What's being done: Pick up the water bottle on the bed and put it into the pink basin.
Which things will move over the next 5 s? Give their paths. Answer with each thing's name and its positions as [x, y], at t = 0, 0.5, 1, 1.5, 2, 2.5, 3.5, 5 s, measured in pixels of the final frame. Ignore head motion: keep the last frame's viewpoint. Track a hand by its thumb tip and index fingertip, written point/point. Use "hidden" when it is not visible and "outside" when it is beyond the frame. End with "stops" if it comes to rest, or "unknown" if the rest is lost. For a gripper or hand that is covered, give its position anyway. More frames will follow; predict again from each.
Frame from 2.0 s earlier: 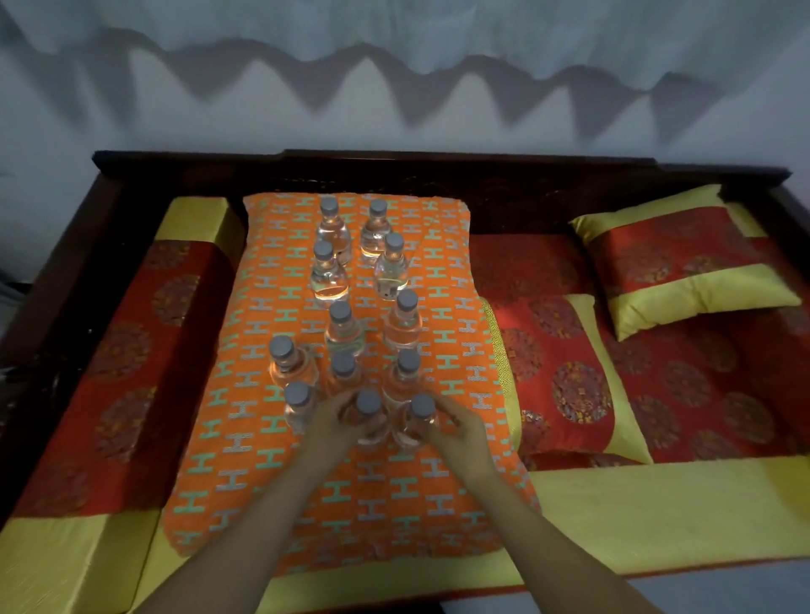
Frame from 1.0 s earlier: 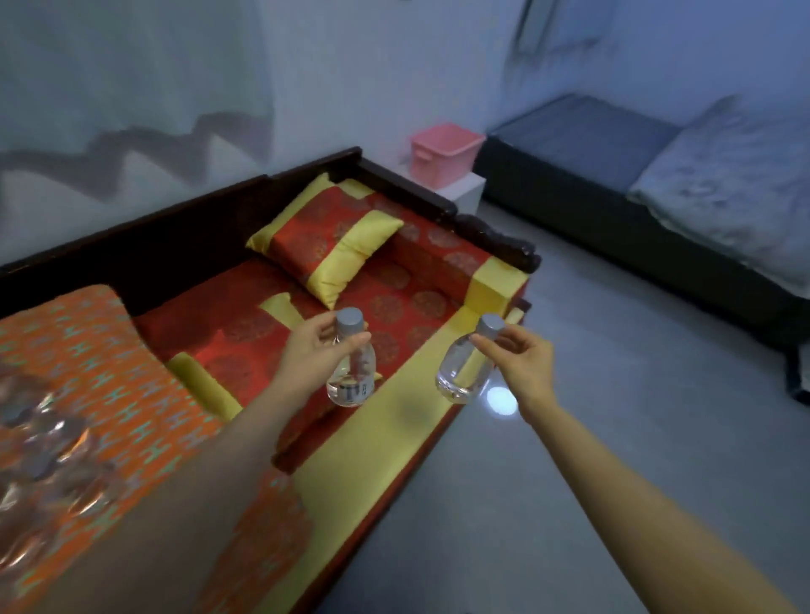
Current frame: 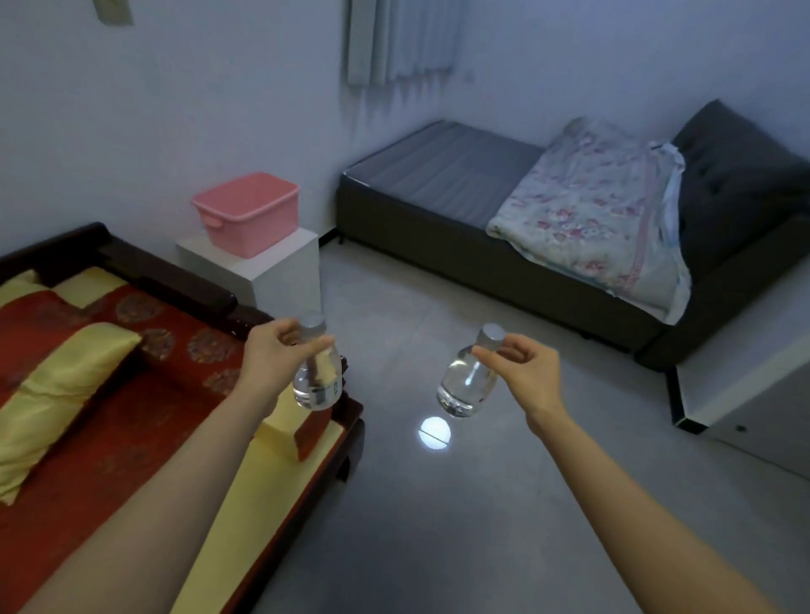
clear water bottle with gray cap: [316, 366] [383, 226] [352, 180] [295, 142] [263, 141] [240, 175] [246, 182] [247, 146]
clear water bottle with gray cap: [470, 373] [496, 227] [424, 171] [352, 140] [296, 145] [263, 175] [257, 184] hidden
left hand: [333, 339]/[314, 326] [387, 213]/[375, 210] [350, 175]/[339, 168] [289, 144]/[279, 139] [257, 147]/[247, 144] [243, 181]/[234, 182] [254, 191]/[243, 184] [200, 136]/[190, 131]
right hand: [472, 353]/[482, 343] [496, 213]/[500, 209] [420, 161]/[422, 158] [346, 132]/[346, 129] [292, 139]/[291, 137] [258, 174]/[260, 172] [255, 188]/[251, 178] [240, 134]/[234, 126]

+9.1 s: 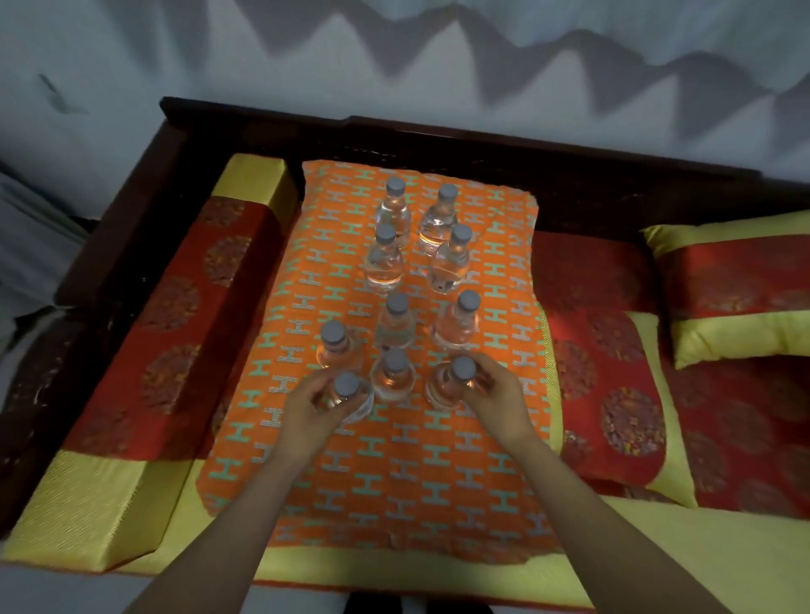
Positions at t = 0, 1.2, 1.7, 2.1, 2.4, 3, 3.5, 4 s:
clear water bottle with gray cap: [349, 395] [520, 420] outside outside outside outside outside outside
clear water bottle with gray cap: [453, 381] [720, 487] outside outside outside outside outside outside
left hand: [363, 399]/[354, 373] [555, 411]/[550, 391] outside outside outside outside outside outside
right hand: [448, 384]/[451, 353] [777, 498]/outside outside unknown

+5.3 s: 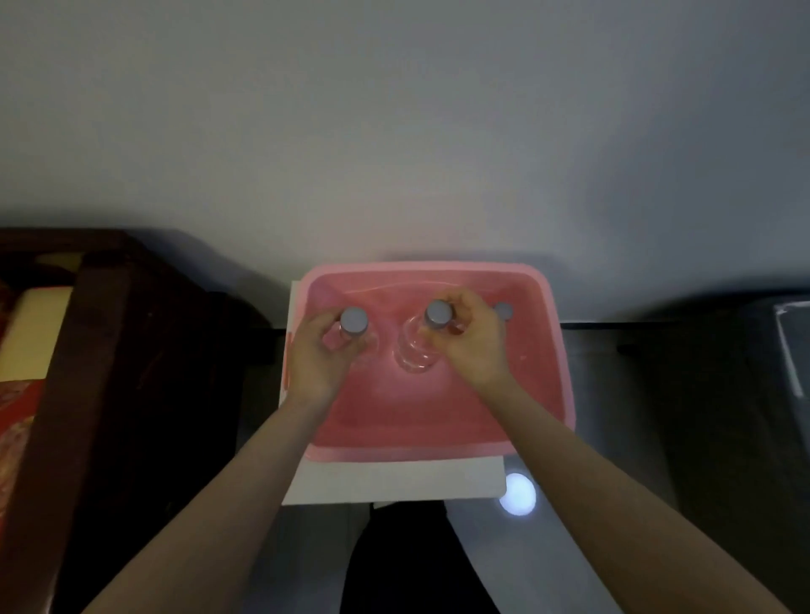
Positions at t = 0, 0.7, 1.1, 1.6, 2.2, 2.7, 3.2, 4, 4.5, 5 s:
clear water bottle with gray cap: [354, 334] [358, 317] [366, 320] [365, 322] [365, 322] hidden hidden hidden hidden hidden
clear water bottle with gray cap: [424, 335] [407, 322] [406, 320] [409, 323] [409, 323] hidden hidden hidden hidden hidden
left hand: [372, 336]/[356, 312] [375, 321]/[367, 304] [380, 322]/[373, 305] [386, 320]/[379, 282] [250, 117]/[249, 63] unknown
right hand: [423, 332]/[434, 305] [410, 326]/[407, 308] [408, 322]/[406, 309] [396, 317]/[404, 290] [493, 67]/[500, 11] unknown

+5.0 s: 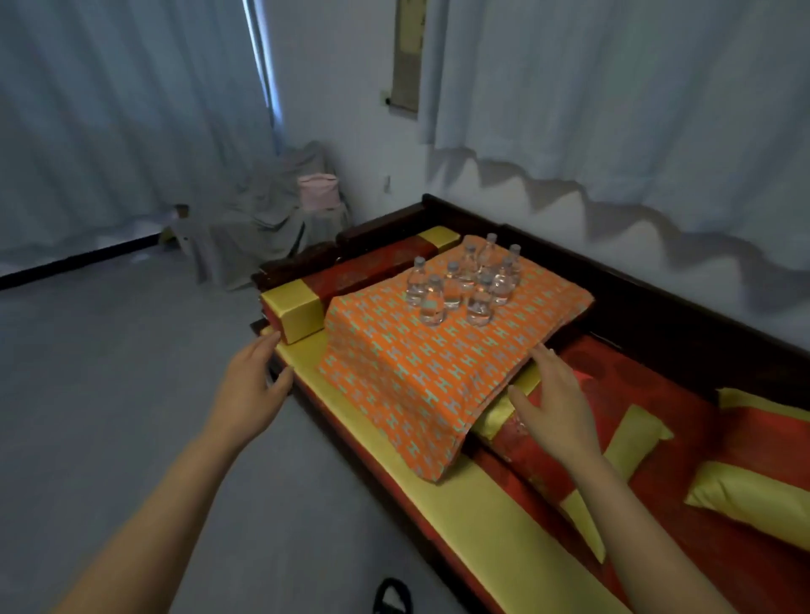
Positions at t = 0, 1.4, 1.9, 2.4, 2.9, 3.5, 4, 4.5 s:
clear water bottle with gray cap: [418, 281] [418, 281] [418, 283] [415, 278] [418, 260] [477, 300] [701, 492] outside
clear water bottle with gray cap: [433, 301] [433, 301] [434, 300] [438, 291] [454, 284] [506, 367] outside hidden
left hand: [289, 372]/[276, 338] [407, 271]/[415, 260] [420, 272]/[428, 263] [419, 260]/[425, 258] [422, 237]/[429, 237] [481, 278]/[493, 271] [742, 480]/[774, 474] outside
right hand: [510, 388]/[527, 347] [424, 285]/[441, 276] [426, 287]/[436, 281] [440, 278]/[451, 266] [455, 270]/[466, 259] [509, 338]/[533, 332] outside unknown

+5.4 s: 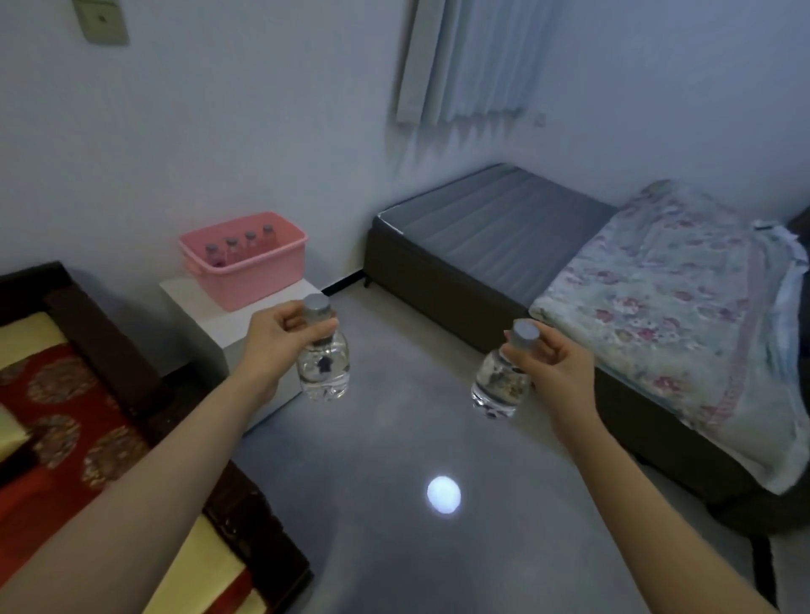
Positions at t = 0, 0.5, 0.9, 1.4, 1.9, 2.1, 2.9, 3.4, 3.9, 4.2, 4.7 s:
clear water bottle with gray cap: [323, 352] [321, 247] [288, 201] [236, 190] [225, 205] [232, 216] [249, 237] [258, 239] [260, 236] [260, 236] hidden
clear water bottle with gray cap: [506, 372] [429, 240] [372, 192] [296, 179] [274, 199] [270, 207] [273, 228] [274, 232] [273, 225] [273, 225] hidden
left hand: [334, 324]/[329, 310] [322, 232]/[312, 225] [290, 188]/[275, 188] [232, 184]/[220, 183] [230, 209]/[217, 207] [239, 222]/[228, 221] [258, 248]/[251, 242] [267, 249]/[260, 244] [268, 248]/[257, 242] [234, 209]/[222, 203] [110, 161]/[92, 157]
right hand: [504, 352]/[514, 322] [428, 230]/[432, 211] [368, 184]/[368, 171] [292, 176]/[290, 165] [273, 198]/[273, 189] [269, 206]/[269, 199] [275, 235]/[271, 227] [280, 237]/[272, 233] [277, 228]/[269, 223] [264, 200]/[258, 198] [169, 154]/[152, 145]

